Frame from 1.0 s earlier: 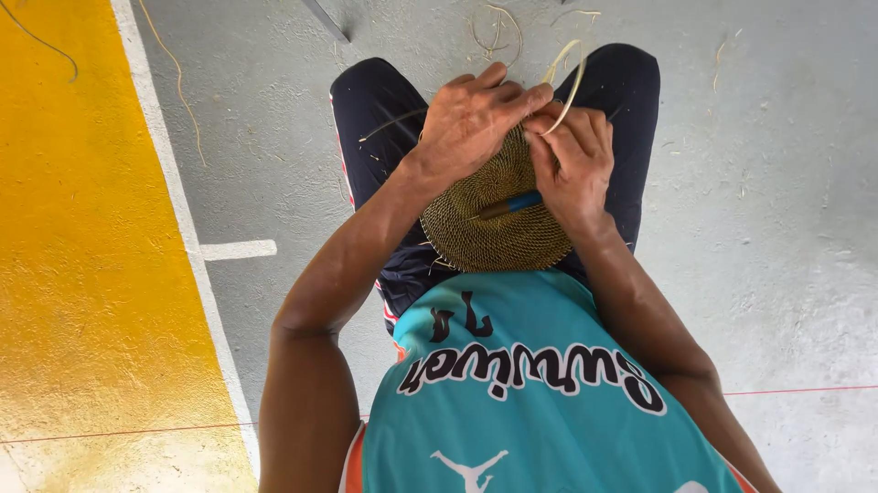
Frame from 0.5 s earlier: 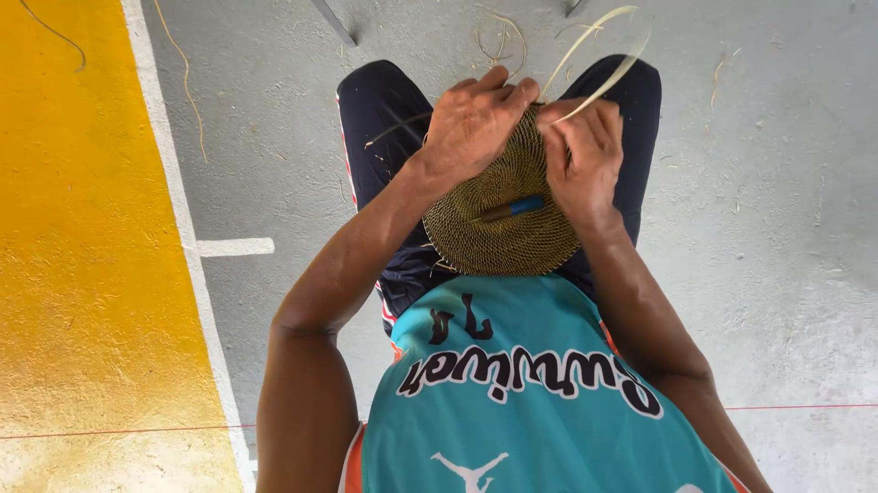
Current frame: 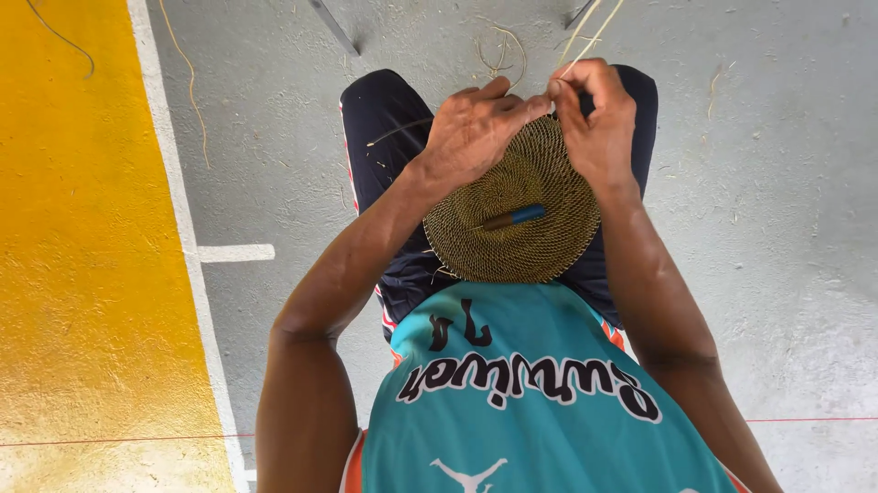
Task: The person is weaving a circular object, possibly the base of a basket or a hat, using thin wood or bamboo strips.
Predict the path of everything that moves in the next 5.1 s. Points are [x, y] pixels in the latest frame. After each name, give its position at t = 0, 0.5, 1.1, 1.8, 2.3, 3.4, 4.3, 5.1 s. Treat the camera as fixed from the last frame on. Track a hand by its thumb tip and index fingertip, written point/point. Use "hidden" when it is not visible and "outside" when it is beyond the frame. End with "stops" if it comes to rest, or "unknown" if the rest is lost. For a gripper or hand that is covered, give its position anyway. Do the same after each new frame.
thin pale bamboo strip: [598, 30] [611, 27] [617, 13] [616, 24] [577, 22] [558, 33] [504, 227] [621, 139]
left hand: [517, 112]/[542, 95] [517, 105]/[530, 84] [518, 97]/[524, 75] [519, 98]/[519, 84] [508, 91]/[511, 67] [521, 108]/[536, 96] [510, 106]/[521, 98] [522, 119]/[547, 77]
right hand: [552, 86]/[557, 84] [529, 113]/[534, 110] [535, 112]/[538, 105] [536, 120]/[542, 112] [532, 100]/[530, 92] [555, 97]/[558, 91] [460, 318]/[469, 317] [587, 83]/[594, 75]

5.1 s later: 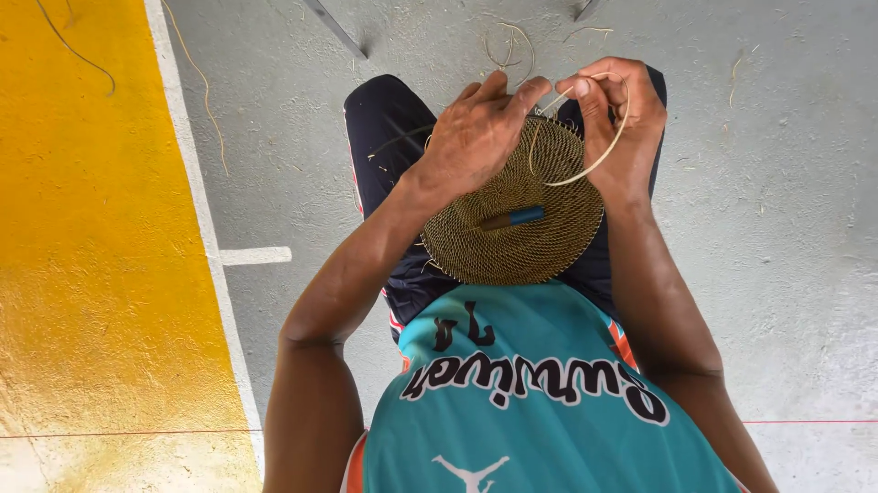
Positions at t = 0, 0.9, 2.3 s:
thin pale bamboo strip: [617, 137] [619, 123] [635, 120]
left hand: [519, 119]/[541, 76] [520, 121]/[540, 77] [518, 134]/[505, 114]
right hand: [580, 81]/[588, 72] [567, 87]/[571, 84] [542, 119]/[542, 117]

